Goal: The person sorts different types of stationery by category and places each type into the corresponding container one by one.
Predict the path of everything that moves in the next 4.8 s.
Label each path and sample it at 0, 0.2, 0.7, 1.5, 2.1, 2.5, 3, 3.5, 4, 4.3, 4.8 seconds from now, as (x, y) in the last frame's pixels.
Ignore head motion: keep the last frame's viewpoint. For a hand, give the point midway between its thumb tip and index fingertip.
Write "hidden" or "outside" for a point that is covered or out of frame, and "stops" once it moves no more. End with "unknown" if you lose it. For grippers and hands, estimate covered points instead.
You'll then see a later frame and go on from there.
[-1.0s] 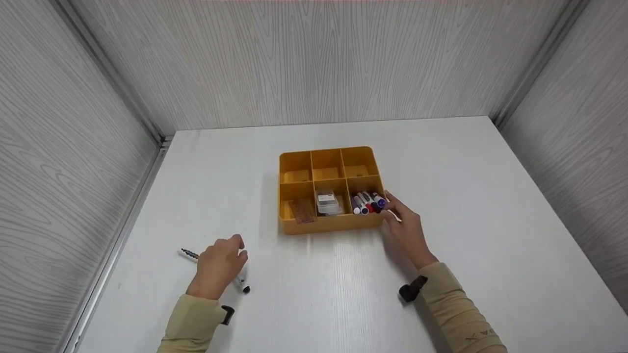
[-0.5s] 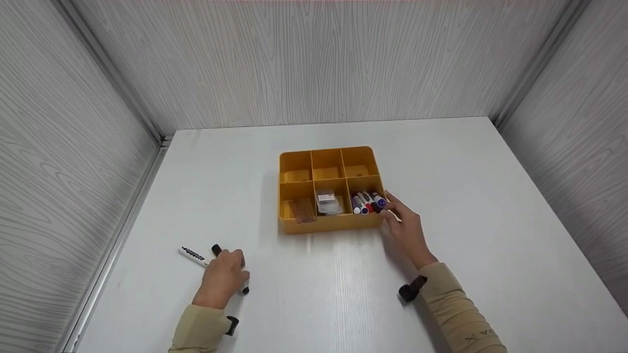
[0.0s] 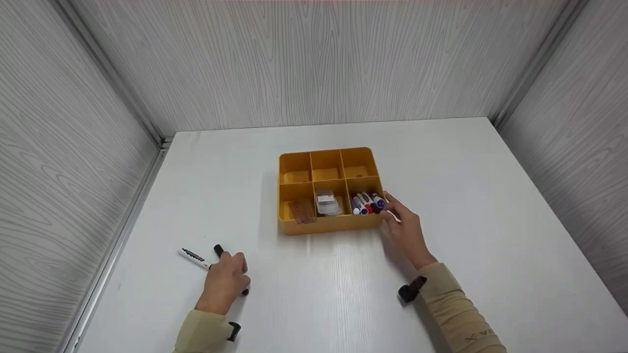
white marker with black cap: (232, 270) (233, 268) (239, 260) (263, 212) (302, 191) (326, 188) hidden hidden hidden hidden (363, 200)
left hand: (241, 270) (241, 270) (241, 259) (263, 221) (294, 199) (320, 192) (348, 199) (365, 202) (365, 201) (366, 198) (352, 190)

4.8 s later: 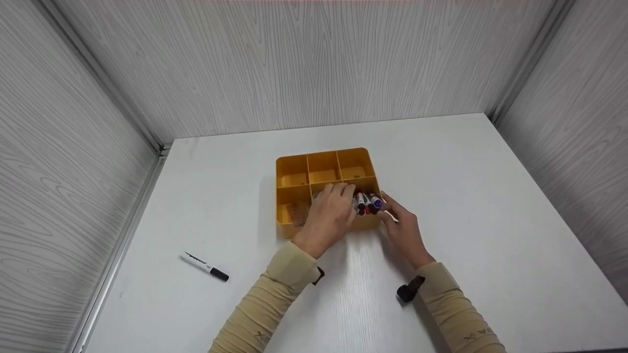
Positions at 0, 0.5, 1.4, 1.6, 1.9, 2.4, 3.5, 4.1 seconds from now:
white marker with black cap: (203, 267) (203, 267) (203, 267) (203, 267) (204, 267) (205, 264) (255, 203) (307, 183)
left hand: (348, 191) (284, 192) (204, 250) (208, 259) (208, 261) (210, 258) (248, 206) (288, 188)

